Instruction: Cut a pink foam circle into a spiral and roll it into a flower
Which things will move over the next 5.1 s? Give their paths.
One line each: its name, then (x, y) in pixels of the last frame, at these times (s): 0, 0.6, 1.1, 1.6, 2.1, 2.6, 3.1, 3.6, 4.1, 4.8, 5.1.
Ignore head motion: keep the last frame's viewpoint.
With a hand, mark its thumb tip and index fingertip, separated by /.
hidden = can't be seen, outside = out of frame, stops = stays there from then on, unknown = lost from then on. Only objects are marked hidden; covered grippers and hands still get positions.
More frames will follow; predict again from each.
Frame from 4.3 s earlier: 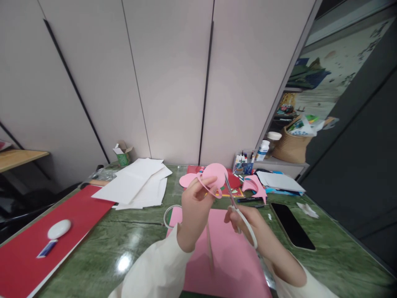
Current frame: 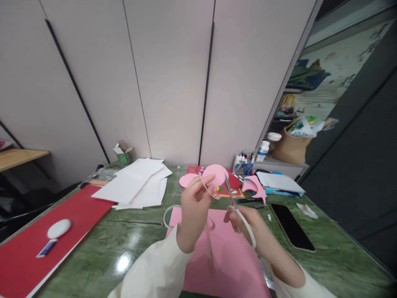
left hand: (214, 186)/(215, 177) (219, 188)/(218, 179) (219, 188)/(220, 178) (216, 188)/(219, 180) (216, 187)/(215, 177) (219, 190)/(219, 180) (217, 188)/(221, 184) (215, 187)/(216, 180) (218, 191)/(221, 183) (214, 188)/(218, 181) (214, 187)/(216, 178)

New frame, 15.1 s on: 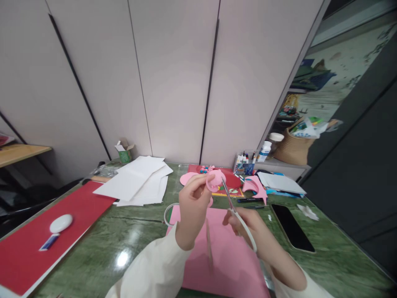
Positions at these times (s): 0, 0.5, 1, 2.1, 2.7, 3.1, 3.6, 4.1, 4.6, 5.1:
left hand: (212, 184)/(215, 177) (215, 187)/(217, 176) (216, 188)/(219, 180) (216, 187)/(218, 177) (218, 188)/(222, 179) (219, 188)/(220, 183) (213, 185)/(217, 178) (214, 184)/(215, 173) (217, 185)/(216, 174) (219, 186)/(219, 175)

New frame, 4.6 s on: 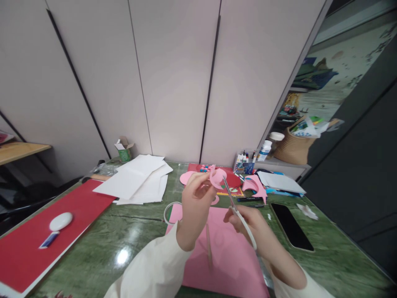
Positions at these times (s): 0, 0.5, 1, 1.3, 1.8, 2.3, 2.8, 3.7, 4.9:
left hand: (218, 184)/(216, 173) (219, 185)/(219, 174) (216, 183)/(219, 172) (213, 183)/(218, 172) (215, 181)/(215, 170) (208, 177)/(206, 166) (209, 184)/(217, 187) (220, 186)/(217, 192) (212, 181)/(212, 186)
right hand: (228, 216)/(227, 225) (229, 217)/(227, 224) (230, 217)/(229, 225) (230, 217)/(231, 227) (228, 217)/(235, 230) (229, 213)/(232, 225) (230, 214)/(232, 225) (228, 219)/(230, 226) (227, 218)/(232, 230)

